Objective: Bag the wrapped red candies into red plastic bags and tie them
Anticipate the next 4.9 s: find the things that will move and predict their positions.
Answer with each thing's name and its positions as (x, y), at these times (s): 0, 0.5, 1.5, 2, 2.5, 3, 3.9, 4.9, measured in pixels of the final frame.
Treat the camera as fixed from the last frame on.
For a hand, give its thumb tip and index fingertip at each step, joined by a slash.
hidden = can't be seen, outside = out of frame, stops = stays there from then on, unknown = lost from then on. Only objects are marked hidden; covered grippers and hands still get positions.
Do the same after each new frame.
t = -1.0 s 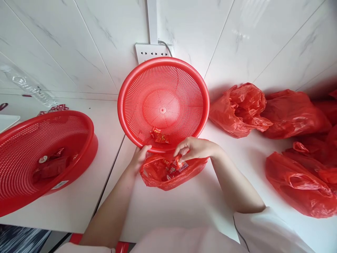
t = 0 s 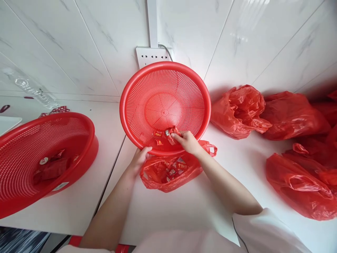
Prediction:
large red candy packet: (172, 134) (174, 136) (178, 130) (177, 129) (179, 129) (179, 133) (177, 137) (179, 137)
right hand: (171, 136)/(172, 142) (176, 129)/(173, 137) (184, 124)/(178, 130) (175, 136)/(178, 122) (181, 126)/(176, 126) (179, 130)/(178, 130) (179, 128)/(174, 133) (178, 129)/(175, 133)

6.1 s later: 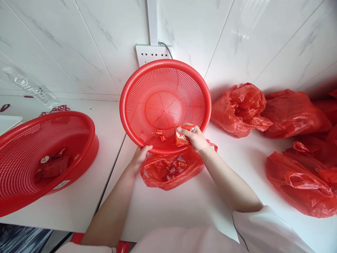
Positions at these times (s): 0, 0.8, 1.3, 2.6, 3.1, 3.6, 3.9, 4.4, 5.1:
large red candy packet: (183, 136) (184, 167) stops
small red wrapped candy: (163, 138) (164, 142) (165, 144) (161, 173) stops
small red wrapped candy: (160, 132) (160, 132) (160, 132) (164, 143) (164, 147) (169, 141) (169, 140) (169, 141) (174, 180)
right hand: (179, 130)/(178, 131) (166, 146)/(162, 137) (170, 146)/(166, 144) (167, 146)/(163, 142) (166, 153)/(162, 146) (171, 140)/(168, 140) (171, 140)/(168, 140) (170, 140)/(169, 141) (175, 163)/(169, 163)

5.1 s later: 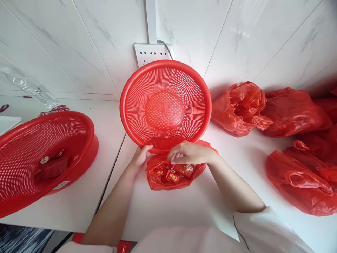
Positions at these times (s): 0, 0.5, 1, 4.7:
red plastic colander: (165, 108) (154, 101) (194, 68) (28, 185)
red plastic bag with candies: (176, 171) (176, 171) (176, 171) (183, 176)
left hand: (154, 145)/(157, 140) (145, 142)/(151, 134) (107, 141)/(76, 138) (148, 183)/(150, 186)
right hand: (175, 163)/(169, 162) (193, 137)/(188, 116) (213, 118)/(224, 109) outside/(233, 227)

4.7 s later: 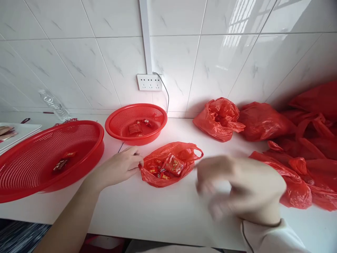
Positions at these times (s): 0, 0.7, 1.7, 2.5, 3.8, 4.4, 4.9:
red plastic bag with candies: (168, 164) (169, 143) (159, 146) (167, 151) (180, 147) (225, 134) (258, 146)
left hand: (139, 166)/(140, 171) (126, 107)/(138, 102) (159, 117)/(167, 123) (160, 127)/(162, 129) (152, 136)/(157, 127) (148, 126)/(149, 122) (153, 128)/(152, 125)
right hand: (212, 209)/(197, 188) (211, 102)/(214, 97) (177, 131)/(177, 130) (173, 126)/(170, 124) (196, 125)/(200, 128) (233, 123)/(224, 119) (245, 122)/(242, 119)

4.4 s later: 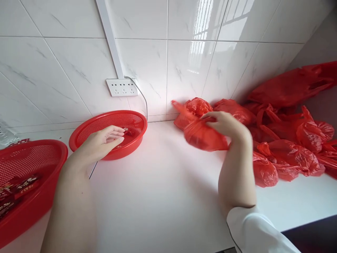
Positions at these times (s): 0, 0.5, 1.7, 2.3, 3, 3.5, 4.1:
red plastic bag with candies: (204, 134) (234, 141) stops
empty red plastic bag: hidden hidden (202, 112) (201, 111) (201, 111) (184, 119) (150, 134)
red bag of spare bags: (194, 111) (194, 111) (187, 113) (186, 119) stops
left hand: (124, 139)/(125, 134) (130, 140)/(130, 136) (133, 144)/(135, 139) (134, 145)/(136, 140) (135, 145)/(136, 141) (144, 137)/(144, 126) (124, 124)/(127, 132)
right hand: (209, 123)/(201, 120) (220, 120)/(216, 117) (214, 107)/(206, 101) (196, 123)/(192, 118) (198, 114)/(200, 114) unknown

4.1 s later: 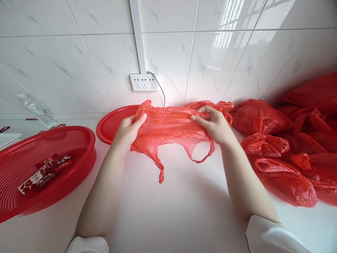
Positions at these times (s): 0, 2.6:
empty red plastic bag: (171, 128) (158, 166)
left hand: (147, 115)/(148, 123) (157, 170)/(160, 175)
right hand: (192, 117)/(193, 118) (177, 169)/(179, 173)

